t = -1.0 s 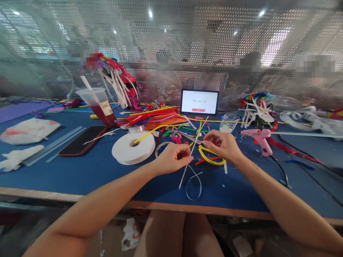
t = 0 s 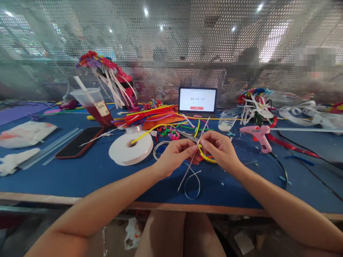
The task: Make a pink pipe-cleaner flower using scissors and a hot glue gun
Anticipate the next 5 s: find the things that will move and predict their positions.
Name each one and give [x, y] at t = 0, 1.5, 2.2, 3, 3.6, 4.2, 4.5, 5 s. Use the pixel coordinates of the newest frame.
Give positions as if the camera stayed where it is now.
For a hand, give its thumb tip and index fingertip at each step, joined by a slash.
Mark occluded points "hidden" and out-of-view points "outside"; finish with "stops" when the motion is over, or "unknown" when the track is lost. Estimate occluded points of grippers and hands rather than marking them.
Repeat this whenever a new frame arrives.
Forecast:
thin white wire stem: [193, 156] [192, 147] [182, 159] [180, 159] [178, 166] [179, 168] [180, 175] [185, 165]
left hand: [201, 148]/[198, 154] [191, 151]/[190, 155] [199, 148]/[193, 154] [192, 146]/[194, 148] [196, 148]/[194, 151] [197, 149]/[194, 154] [198, 152]/[194, 159] [194, 157]/[193, 158]
right hand: [201, 141]/[202, 145] [198, 144]/[201, 152] [197, 146]/[197, 152] [198, 142]/[196, 144] [195, 149]/[195, 149] [196, 149]/[197, 150] [196, 148]/[197, 153] [194, 147]/[199, 154]

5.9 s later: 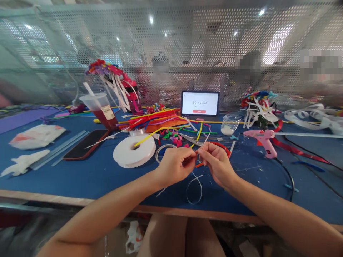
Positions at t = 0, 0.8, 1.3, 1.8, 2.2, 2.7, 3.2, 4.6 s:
thin white wire stem: [186, 163] [186, 165] [190, 159] [173, 133] [141, 134] [147, 141] stops
left hand: [195, 159]/[195, 163] [196, 156]/[195, 161] [199, 154]/[197, 158] [179, 132]/[180, 135] [145, 139]/[149, 137] [145, 144]/[151, 143] [146, 144]/[150, 141] [148, 147]/[150, 145]
right hand: [197, 149]/[202, 156] [196, 151]/[199, 155] [200, 145]/[195, 146] [197, 146]/[194, 152] [191, 158]/[195, 161] [210, 173]/[209, 171] [221, 181]/[219, 179] [197, 176]/[199, 170]

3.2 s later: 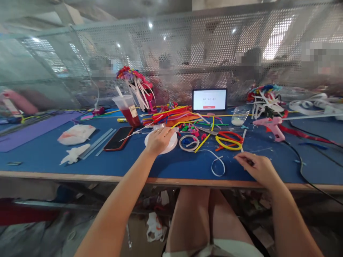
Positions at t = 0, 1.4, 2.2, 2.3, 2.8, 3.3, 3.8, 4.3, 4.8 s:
thin white wire stem: [173, 131] [174, 131] [170, 132] [164, 130] [176, 145] [180, 154] [178, 155] stops
left hand: [171, 133]/[173, 132] [174, 135]/[176, 134] [173, 134]/[174, 134] [165, 129]/[167, 127] [177, 145]/[176, 146] [178, 154]/[176, 156] [180, 156]/[178, 155] [185, 114]/[185, 115] [173, 116]/[174, 118]
right hand: [238, 159]/[235, 160] [217, 156]/[218, 153] [207, 145]/[208, 146] [210, 140]/[210, 142] [209, 130]/[211, 134] [213, 129]/[214, 132] [264, 98]/[249, 111] [258, 101]/[247, 113] [242, 129]/[248, 131]

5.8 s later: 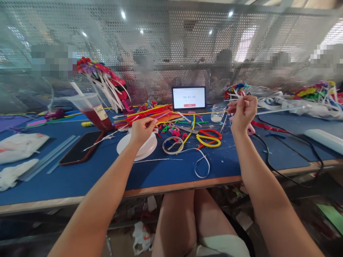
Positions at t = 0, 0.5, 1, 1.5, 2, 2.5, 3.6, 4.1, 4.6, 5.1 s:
short white ribbon strip: [226, 119] [192, 93] [172, 126] [172, 125] [170, 129] [176, 130] [180, 129] [181, 135] [180, 129] [172, 123]
left hand: [156, 122]/[158, 124] [169, 126]/[173, 123] [177, 132]/[181, 132] [176, 130]/[177, 130] [172, 129]/[170, 129] [178, 134]/[175, 134] [181, 136]/[177, 138] [182, 137]/[181, 138] [180, 134]/[178, 136] [172, 128]/[171, 130]
right hand: [242, 97]/[241, 100] [205, 75]/[203, 82] [183, 98]/[185, 107] [186, 101]/[176, 107] [204, 121]/[205, 123] [188, 124]/[183, 133] [186, 124]/[184, 128] [182, 128]/[181, 131] [187, 124]/[184, 128] [204, 140]/[206, 136]

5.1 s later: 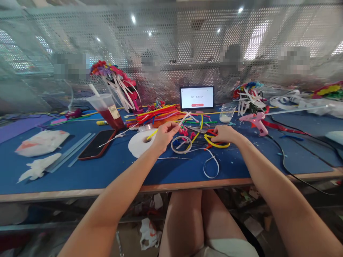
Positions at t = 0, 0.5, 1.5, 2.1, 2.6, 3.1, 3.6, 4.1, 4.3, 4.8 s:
red and yellow scissors: [212, 137] [216, 120] [202, 137] [202, 138] [213, 129] [215, 130] [214, 132] [218, 133] stops
short white ribbon strip: [182, 121] [172, 115] [180, 121] [177, 124] [171, 127] hidden hidden hidden hidden hidden
left hand: [181, 127]/[180, 129] [174, 121]/[172, 124] [181, 126]/[178, 129] [181, 126]/[176, 129] [173, 123]/[173, 122] [173, 130]/[175, 130] [177, 131]/[179, 134] [185, 128]/[185, 127] [193, 133]/[193, 133] [182, 160]/[185, 161]
right hand: [212, 139]/[214, 135] [214, 122]/[211, 128] [199, 144]/[205, 144] [197, 142]/[204, 144] [207, 132]/[216, 132] [213, 132]/[221, 132] [212, 134]/[219, 133] [199, 124]/[200, 124] [190, 129]/[192, 130] [202, 123]/[204, 125]

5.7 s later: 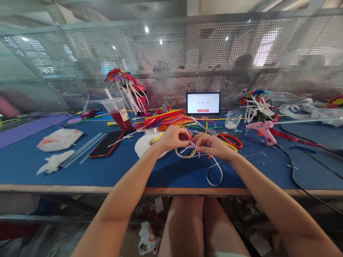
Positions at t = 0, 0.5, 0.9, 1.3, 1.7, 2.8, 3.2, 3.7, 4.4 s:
thin white wire stem: [178, 154] [174, 156] [181, 144] [188, 142] [188, 142] [191, 142] [191, 142] [192, 143] [195, 134]
left hand: [189, 143]/[191, 143] [194, 142]/[194, 141] [197, 140]/[196, 140] [195, 135]/[194, 136] [194, 135]/[194, 137] [194, 143]/[196, 145] [193, 145]/[198, 146] [196, 146]/[198, 148] [197, 134]/[198, 138]
right hand: [197, 147]/[199, 148] [194, 148]/[196, 149] [202, 138]/[203, 140] [200, 140]/[201, 140] [205, 136]/[204, 138] [202, 141]/[201, 144] [202, 141]/[201, 144] [204, 138]/[202, 140] [200, 135]/[202, 137]

